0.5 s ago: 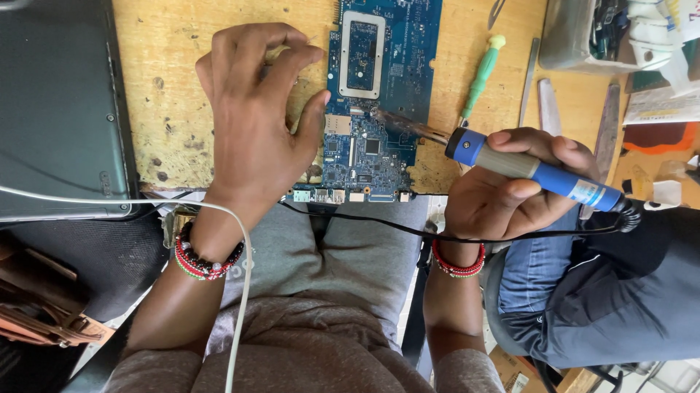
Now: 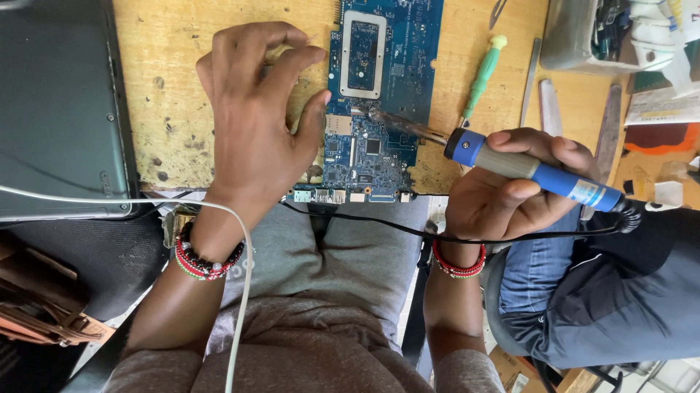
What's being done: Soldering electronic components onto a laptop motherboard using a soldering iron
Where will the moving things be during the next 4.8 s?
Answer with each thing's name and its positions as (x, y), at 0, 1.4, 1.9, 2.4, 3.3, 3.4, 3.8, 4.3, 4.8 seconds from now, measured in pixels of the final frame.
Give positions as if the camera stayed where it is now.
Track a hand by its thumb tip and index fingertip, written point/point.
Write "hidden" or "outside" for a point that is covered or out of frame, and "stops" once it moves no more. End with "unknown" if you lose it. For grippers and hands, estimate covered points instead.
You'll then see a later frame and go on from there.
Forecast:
blue and grey soldering iron: (505, 163) (495, 158) (492, 154) (491, 159) (498, 158) stops
left hand: (322, 93)/(322, 59) (401, 370)/outside (403, 390)/outside (384, 358)/(380, 360) (355, 390)/(358, 370) outside (385, 297)/(381, 312) (267, 81)/(281, 77) (296, 76)/(281, 62)
right hand: (533, 189)/(555, 151) (520, 185)/(544, 147) stops

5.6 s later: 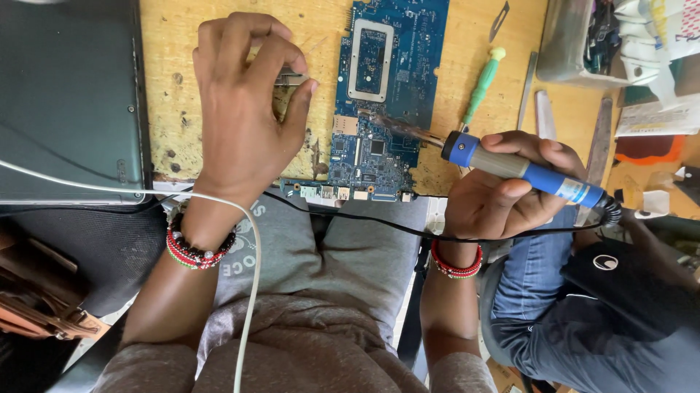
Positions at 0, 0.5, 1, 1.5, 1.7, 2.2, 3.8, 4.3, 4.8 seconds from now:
blue and grey soldering iron: (500, 163) (516, 155) (345, 248) (166, 291) (28, 322) outside hidden hidden hidden
left hand: (308, 83)/(298, 71) (325, 138)/(334, 142) (329, 339)/(327, 261) (117, 320)/(132, 338) outside/(11, 357) outside unknown
right hand: (524, 187)/(546, 154) (522, 191)/(560, 186) (315, 313)/(297, 284) outside outside outside/(230, 388) (248, 246)/(233, 234) (245, 244)/(231, 235) (243, 245)/(226, 239)

